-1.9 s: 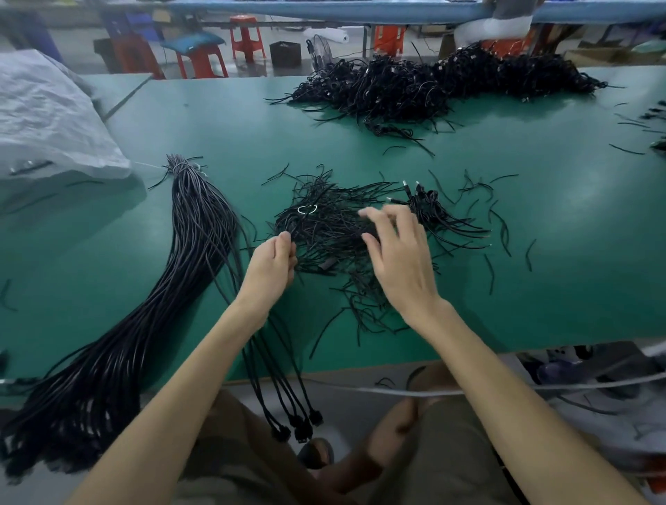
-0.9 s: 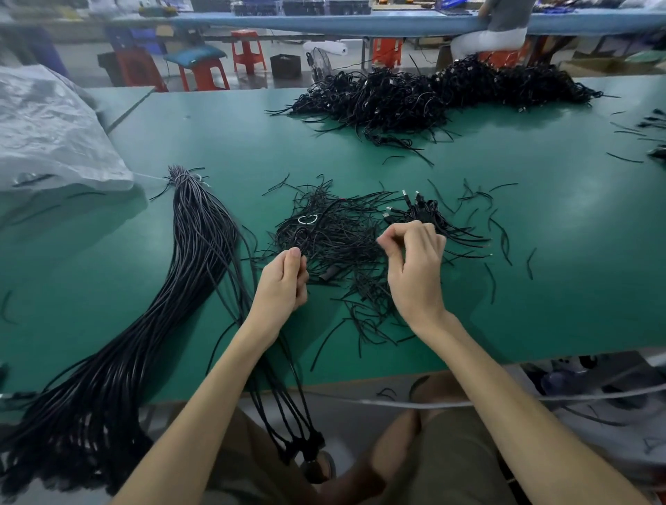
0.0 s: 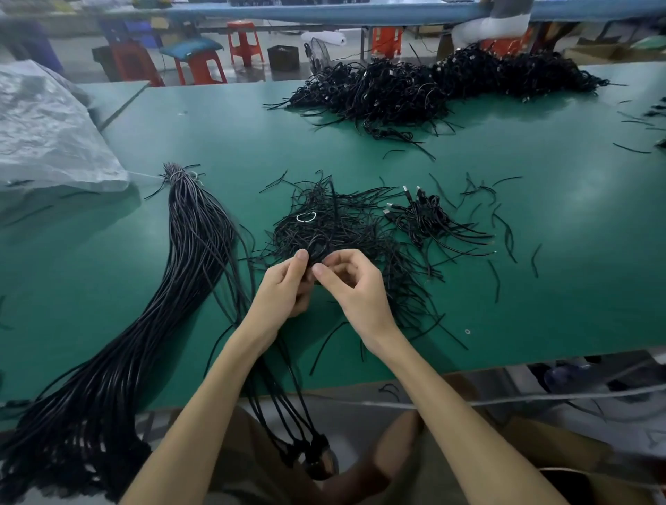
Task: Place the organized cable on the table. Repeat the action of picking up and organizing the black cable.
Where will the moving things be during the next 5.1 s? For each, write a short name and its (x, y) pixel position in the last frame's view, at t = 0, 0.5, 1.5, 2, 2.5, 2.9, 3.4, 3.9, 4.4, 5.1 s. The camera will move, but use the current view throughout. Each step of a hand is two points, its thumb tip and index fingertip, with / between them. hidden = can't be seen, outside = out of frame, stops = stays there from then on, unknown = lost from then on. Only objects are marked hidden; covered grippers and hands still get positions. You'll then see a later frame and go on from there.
black USB cable: (315, 259) (328, 264) (307, 266) (307, 269) (314, 267) (328, 269) (318, 296) (335, 287) (358, 249) (336, 309)
black twist tie: (312, 266) hidden hidden (312, 275) (311, 276) (316, 276) (323, 276) (331, 275) (341, 265) hidden
left hand: (304, 251)/(301, 284) (315, 259)/(323, 284) (295, 260)/(284, 286) (294, 263)/(291, 286) (298, 261)/(292, 290) (307, 262)/(315, 263) (318, 265)/(307, 297) (308, 291)/(336, 250) (335, 246)/(320, 279) (341, 277)/(325, 310)
right hand: (316, 266)/(323, 264) (301, 278)/(305, 261) (299, 278)/(313, 268) (309, 276)/(315, 284) (315, 277)/(324, 288) (324, 275)/(336, 284) (324, 283)/(333, 291) (338, 280)/(347, 288) (347, 271)/(358, 281) (340, 292)/(353, 295)

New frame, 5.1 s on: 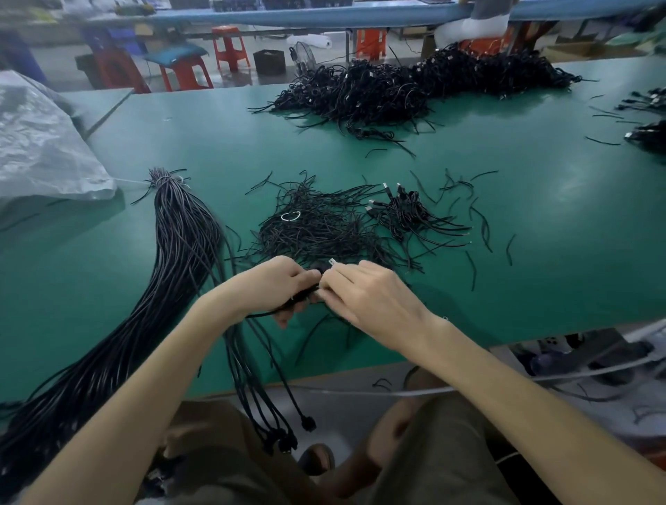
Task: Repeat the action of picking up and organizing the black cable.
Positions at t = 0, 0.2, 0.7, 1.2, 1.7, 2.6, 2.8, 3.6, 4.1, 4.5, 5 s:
black USB cable: (305, 293) (317, 281) (411, 224) (424, 224) stops
black USB cable: (281, 375) (281, 375) (281, 375) (269, 347) (264, 328) (344, 282) (344, 329) (353, 400) (300, 286) (342, 293) (283, 293)
left hand: (323, 271)/(308, 303) (326, 271)/(320, 282) (277, 267)/(295, 264) (267, 338)/(268, 333) (260, 325)/(260, 324) (327, 284)/(326, 292) (343, 319)/(345, 327) (330, 275)/(357, 284) (243, 234)/(236, 241) (330, 319)/(333, 356) (249, 233)/(236, 240)
right hand: (320, 284)/(333, 287) (327, 266)/(330, 241) (403, 211)/(398, 230) (426, 230)/(437, 215) (413, 237)/(439, 206) (413, 203)/(379, 255) (390, 200)/(372, 256) (319, 306)/(314, 318) (312, 301)/(326, 336) (344, 254)/(371, 284) (308, 276)/(333, 327)

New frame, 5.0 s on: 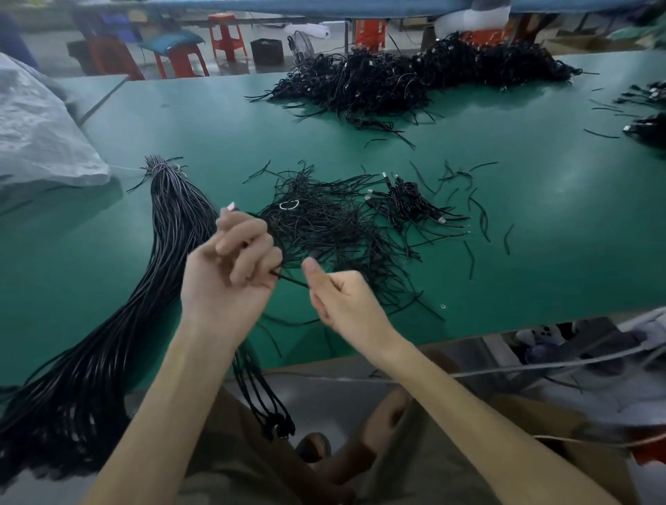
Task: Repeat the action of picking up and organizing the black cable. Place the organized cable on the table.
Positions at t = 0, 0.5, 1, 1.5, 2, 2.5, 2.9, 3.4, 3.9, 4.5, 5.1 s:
black USB cable: (283, 277) (294, 264) (319, 271) (285, 249) (280, 260) (299, 255) (312, 264) (317, 278) (307, 285) (312, 295) (317, 262)
left hand: (248, 218)/(235, 223) (275, 236)/(316, 232) (327, 276)/(319, 315) (262, 218)/(296, 205) (263, 230)/(268, 229) (300, 240)/(312, 262) (314, 263)/(328, 277) (317, 282)/(323, 289) (308, 285)/(290, 270) (319, 302)/(303, 326) (279, 275)/(299, 271)
right hand: (307, 261)/(332, 313) (333, 218)/(317, 235) (347, 209)/(339, 207) (312, 240)/(315, 235) (283, 270)/(313, 240) (300, 283)/(293, 242) (295, 287)/(293, 255) (295, 304)/(318, 289) (313, 301)/(331, 309) (325, 305)/(322, 306) (335, 274)/(327, 255)

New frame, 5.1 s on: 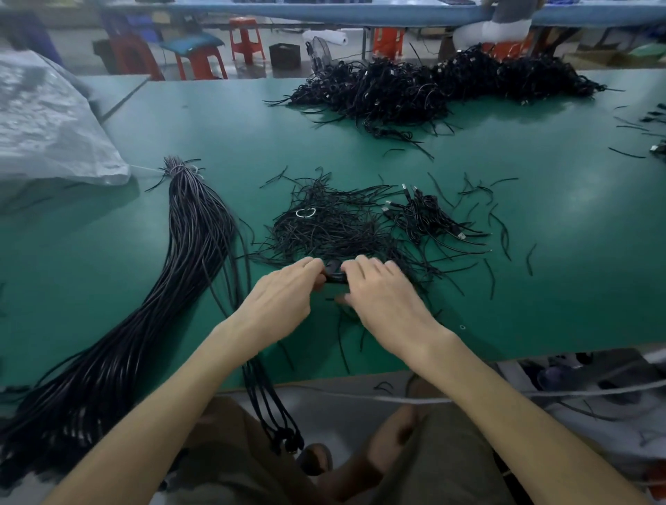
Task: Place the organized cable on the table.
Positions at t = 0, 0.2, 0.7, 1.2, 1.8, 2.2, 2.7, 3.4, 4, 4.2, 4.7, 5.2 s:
black USB cable: (334, 275) (306, 256) hidden hidden hidden hidden hidden (337, 269) (340, 267) (345, 273) (338, 277) (344, 268)
black twist tie: hidden hidden hidden (361, 246) (315, 249) (325, 259) (325, 252) (334, 277) hidden hidden hidden (352, 279)
left hand: (294, 286)/(315, 282) (292, 258)/(301, 260) (281, 238)/(293, 258) (285, 239)/(297, 259) (311, 246)/(310, 270) (322, 244)/(317, 275) (326, 264)/(328, 286) (330, 255)/(325, 289) (325, 256)/(326, 295) (331, 260)/(349, 295) (328, 251)/(322, 309) (319, 276)/(344, 249)
right hand: (352, 288)/(344, 268) (369, 243)/(393, 203) (352, 257)/(361, 250) (358, 245)/(364, 250) (319, 247)/(321, 253) (329, 258)/(331, 265) (330, 261)/(331, 268) (334, 275)/(341, 287) (322, 284)/(332, 251) (325, 287)/(328, 276) (340, 287)/(356, 296) (361, 278)/(365, 288)

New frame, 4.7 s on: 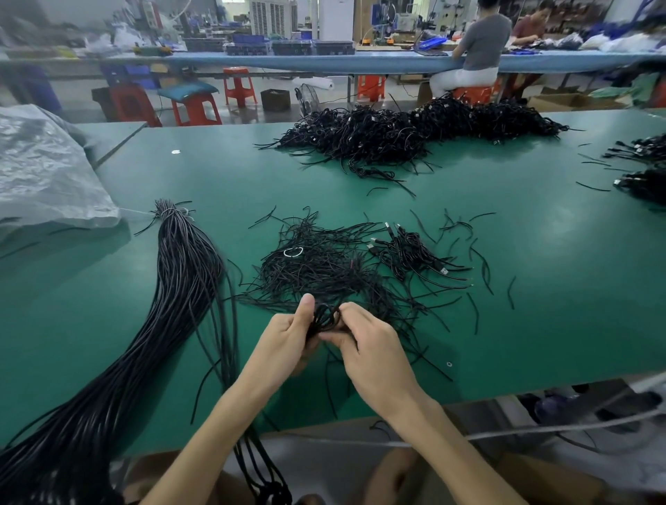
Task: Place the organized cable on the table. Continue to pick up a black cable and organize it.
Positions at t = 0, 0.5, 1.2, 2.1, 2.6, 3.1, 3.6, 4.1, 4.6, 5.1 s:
black USB cable: (323, 318) (329, 309) (321, 296) (313, 332) (305, 348) (305, 332) (408, 267) (407, 253) (411, 262) (411, 262)
left hand: (312, 293)/(307, 352) (303, 318)/(327, 291) (329, 295)/(305, 323) (322, 308)/(308, 327) (320, 308)/(297, 351) (313, 308)/(312, 340) (254, 315)/(254, 309) (263, 329)/(230, 338) (249, 321)/(222, 322) (235, 320)/(225, 333)
right hand: (326, 328)/(340, 337) (346, 317)/(350, 328) (346, 321)/(342, 329) (333, 319)/(339, 327) (341, 313)/(336, 330) (313, 345)/(318, 311) (393, 266)/(391, 262) (380, 286)/(390, 257) (354, 314)/(353, 288) (344, 327)/(339, 306)

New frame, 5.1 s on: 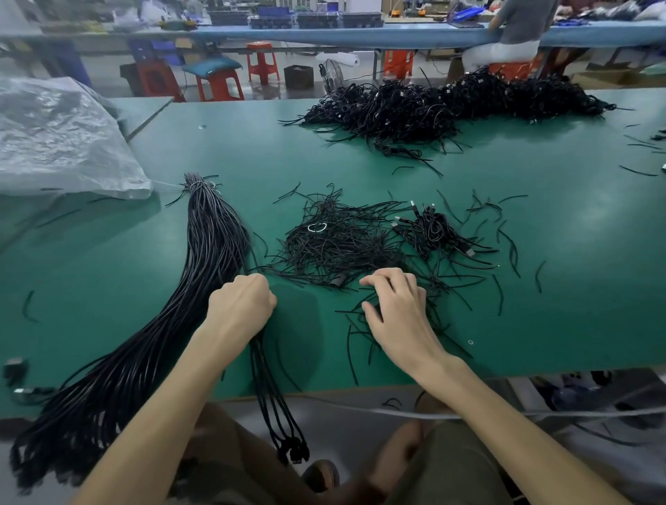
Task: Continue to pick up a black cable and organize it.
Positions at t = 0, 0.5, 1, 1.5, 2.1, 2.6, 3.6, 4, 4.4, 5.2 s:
black USB cable: (258, 338) (260, 338) (340, 321) (376, 265) (333, 264) (314, 275) (307, 274) (321, 301) (340, 305) (344, 304)
left hand: (261, 290)/(252, 300) (266, 289)/(258, 296) (341, 300)/(348, 315) (319, 279)/(330, 287) (233, 236)/(249, 225) (225, 224)/(229, 239) (288, 245)/(323, 235) (300, 248)/(288, 291) (342, 314)/(323, 338) (328, 264)/(325, 322)
right hand: (366, 301)/(362, 281) (348, 310)/(342, 289) (358, 320)/(327, 265) (451, 241)/(428, 245) (428, 298)/(409, 288) (423, 320)/(400, 307) (335, 304)/(332, 333) (336, 315)/(353, 346) (361, 251)/(358, 287) (376, 245)/(362, 264)

